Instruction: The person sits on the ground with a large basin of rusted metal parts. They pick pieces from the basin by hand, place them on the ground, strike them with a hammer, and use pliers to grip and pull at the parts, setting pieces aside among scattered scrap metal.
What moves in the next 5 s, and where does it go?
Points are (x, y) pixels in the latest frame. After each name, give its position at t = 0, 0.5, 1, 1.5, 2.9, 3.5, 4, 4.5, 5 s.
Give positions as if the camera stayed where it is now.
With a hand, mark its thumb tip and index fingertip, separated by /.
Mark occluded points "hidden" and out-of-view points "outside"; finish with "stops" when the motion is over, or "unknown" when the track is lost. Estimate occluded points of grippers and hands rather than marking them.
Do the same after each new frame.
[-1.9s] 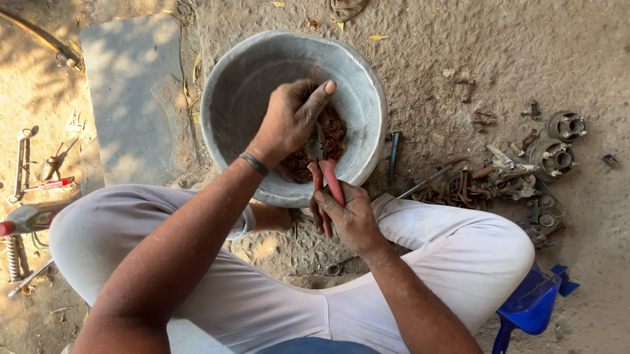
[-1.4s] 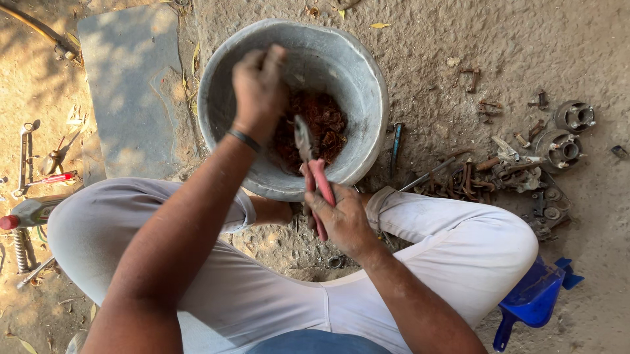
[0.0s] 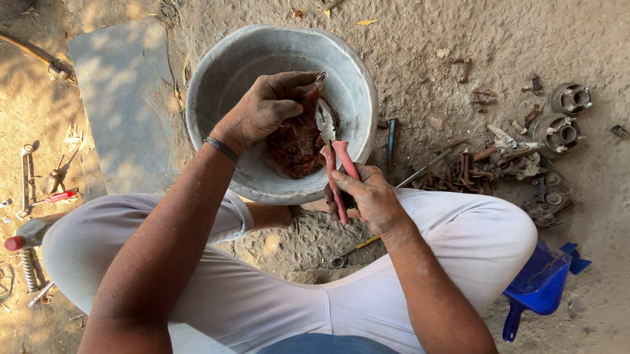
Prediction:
red-handled pliers: (333, 150) (302, 173) (315, 156) (322, 157) (320, 153) (288, 178) (309, 159) (311, 157) (296, 153)
copper wire coil bundle: (307, 94) (254, 75) (305, 98) (305, 106) (304, 98) (231, 70) (290, 92) (305, 106) (281, 96)
left hand: (297, 109)/(316, 79) (256, 50)/(267, 61) (307, 86)/(316, 87) (314, 99)/(316, 94) (313, 95)/(311, 98) (213, 31)/(228, 47) (292, 64)/(303, 79) (316, 101)/(311, 103) (285, 71)/(289, 89)
right hand: (335, 173)/(327, 182) (305, 200)/(307, 207) (330, 184)/(315, 179) (337, 175)/(322, 186) (328, 173)/(322, 188) (294, 207)/(299, 209) (321, 187)/(308, 182) (327, 175)/(315, 187) (292, 182)/(298, 188)

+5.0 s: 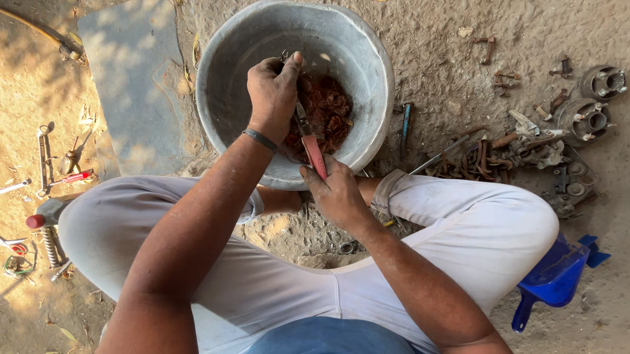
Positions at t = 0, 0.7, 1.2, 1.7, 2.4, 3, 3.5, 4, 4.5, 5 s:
red-handled pliers: (308, 139) (310, 130) (323, 141) (324, 147) (323, 160) (309, 162) (303, 138) (307, 136) (312, 155) (302, 144)
copper wire coil bundle: (293, 79) (280, 69) (267, 66) (282, 83) (304, 98) (297, 93) (272, 87) (272, 80) (305, 100) (287, 95)
left hand: (298, 52)/(301, 71) (279, 36)/(288, 56) (252, 25)/(269, 41) (275, 55)/(289, 67) (312, 86)/(310, 100) (310, 88)/(307, 94) (268, 58)/(274, 76) (262, 52)/(282, 69) (309, 89)/(304, 106) (293, 71)/(295, 85)
right hand: (303, 169)/(309, 174) (309, 158)/(319, 146) (319, 172)/(322, 175) (331, 183)/(322, 178) (343, 183)/(330, 188) (309, 195)/(304, 184) (314, 157)/(325, 139) (315, 159)/(334, 139) (322, 177)/(310, 165) (305, 167)/(315, 169)

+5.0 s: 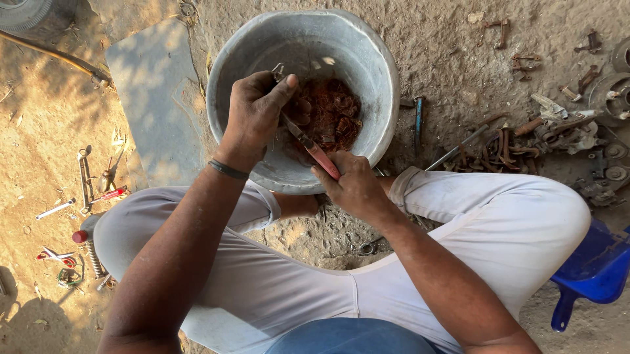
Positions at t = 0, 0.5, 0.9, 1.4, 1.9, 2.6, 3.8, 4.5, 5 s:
red-handled pliers: (311, 148) (318, 137) (318, 161) (327, 164) (329, 138) (325, 149) (340, 130) (330, 144) (325, 159)
copper wire coil bundle: (290, 101) (277, 93) (298, 99) (311, 114) (300, 97) (292, 83) (310, 88) (297, 100) (199, 55)
left hand: (294, 78)/(298, 90) (270, 65)/(284, 79) (290, 74)/(309, 91) (314, 94)/(322, 125) (299, 74)/(301, 87) (293, 64)/(301, 75) (319, 91)/(313, 87) (288, 65)/(299, 100) (154, 14)/(212, 46)
right hand: (315, 170)/(326, 172) (323, 155)/(332, 149) (328, 195)/(321, 179) (349, 189)/(333, 181) (334, 152)/(348, 142) (335, 184)/(317, 173) (335, 168)/(343, 147) (337, 175)/(336, 188) (340, 183)/(334, 192)

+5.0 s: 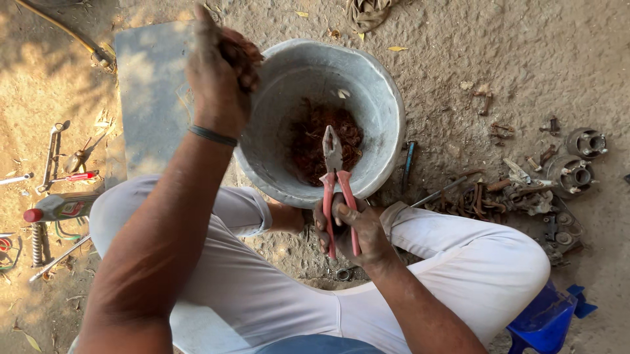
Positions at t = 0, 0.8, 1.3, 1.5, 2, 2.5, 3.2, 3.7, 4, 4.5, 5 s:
red-handled pliers: (335, 177) (329, 166) (353, 154) (355, 153) (346, 157) (342, 195) (357, 160) (340, 179) (334, 211) (350, 160) (356, 161)
copper wire coil bundle: (242, 59) (314, 94) (340, 98) (343, 100) (335, 102) (336, 119) (342, 106) (343, 113) (334, 139) (341, 99) (344, 104)
left hand: (214, 14)/(255, 54) (305, 80)/(315, 90) (327, 108)/(334, 95) (327, 113)/(336, 98) (339, 103)/(331, 111) (327, 106)/(347, 129) (336, 105)/(346, 106) (326, 105)/(343, 110) (323, 117)/(332, 140) (329, 102)/(342, 98) (336, 107)/(343, 103)
right hand: (346, 202)/(336, 209) (331, 214)/(318, 177) (347, 190)/(349, 169) (348, 186)/(351, 174) (344, 180)/(353, 179) (355, 220)/(339, 231) (349, 188)/(353, 162) (348, 209)/(333, 216) (359, 238)/(346, 246) (342, 187)/(340, 196) (348, 186)/(351, 176)

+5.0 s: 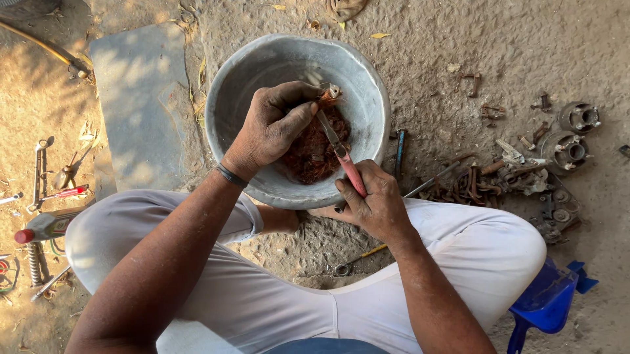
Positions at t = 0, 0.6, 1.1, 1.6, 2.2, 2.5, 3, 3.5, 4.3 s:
red-handled pliers: (343, 157) (325, 209) (342, 157) (337, 154) (363, 140) (391, 113) (396, 115) (401, 117) (361, 142)
copper wire coil bundle: (324, 100) (320, 133) (321, 94) (331, 102) (356, 90) (347, 66) (348, 73) (348, 80) (328, 94)
left hand: (315, 104)/(323, 99) (305, 111)/(311, 133) (310, 93)/(316, 93) (322, 108)/(322, 107) (358, 92)/(354, 92) (345, 81)/(346, 71) (370, 53)/(379, 42) (359, 84)/(350, 89) (330, 108)/(335, 92)
right hand: (336, 183)/(339, 173) (346, 233)/(313, 216) (338, 185)/(343, 185) (336, 188)/(322, 165) (362, 170)/(355, 147) (386, 146)/(376, 131) (388, 112)/(376, 104) (390, 142)/(386, 130) (353, 168)/(360, 144)

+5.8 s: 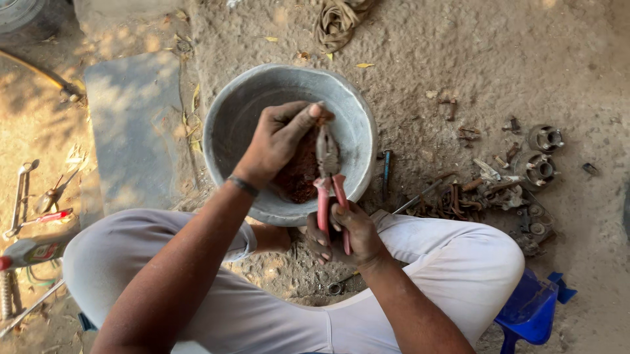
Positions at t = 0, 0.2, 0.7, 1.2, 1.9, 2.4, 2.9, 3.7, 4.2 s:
red-handled pliers: (329, 181) (314, 184) (302, 198) (313, 181) (314, 183) (300, 191) (313, 181) (292, 178) (292, 174)
copper wire coil bundle: (320, 118) (313, 126) (225, 103) (281, 118) (306, 134) (256, 112) (306, 128) (287, 136) (285, 130)
left hand: (314, 110)/(331, 124) (322, 116)/(318, 130) (215, 60)/(235, 94) (274, 80)/(294, 113) (317, 128)/(307, 139) (240, 74)/(256, 90) (308, 111)/(314, 131) (292, 112)/(285, 136) (289, 112)/(273, 134)
right hand: (337, 209)/(320, 211) (315, 207)/(304, 212) (302, 222)/(300, 215) (315, 210)/(305, 206) (318, 205)/(311, 217) (301, 216)/(291, 217) (324, 209)/(308, 203) (285, 208)/(293, 218) (292, 205)/(306, 197)

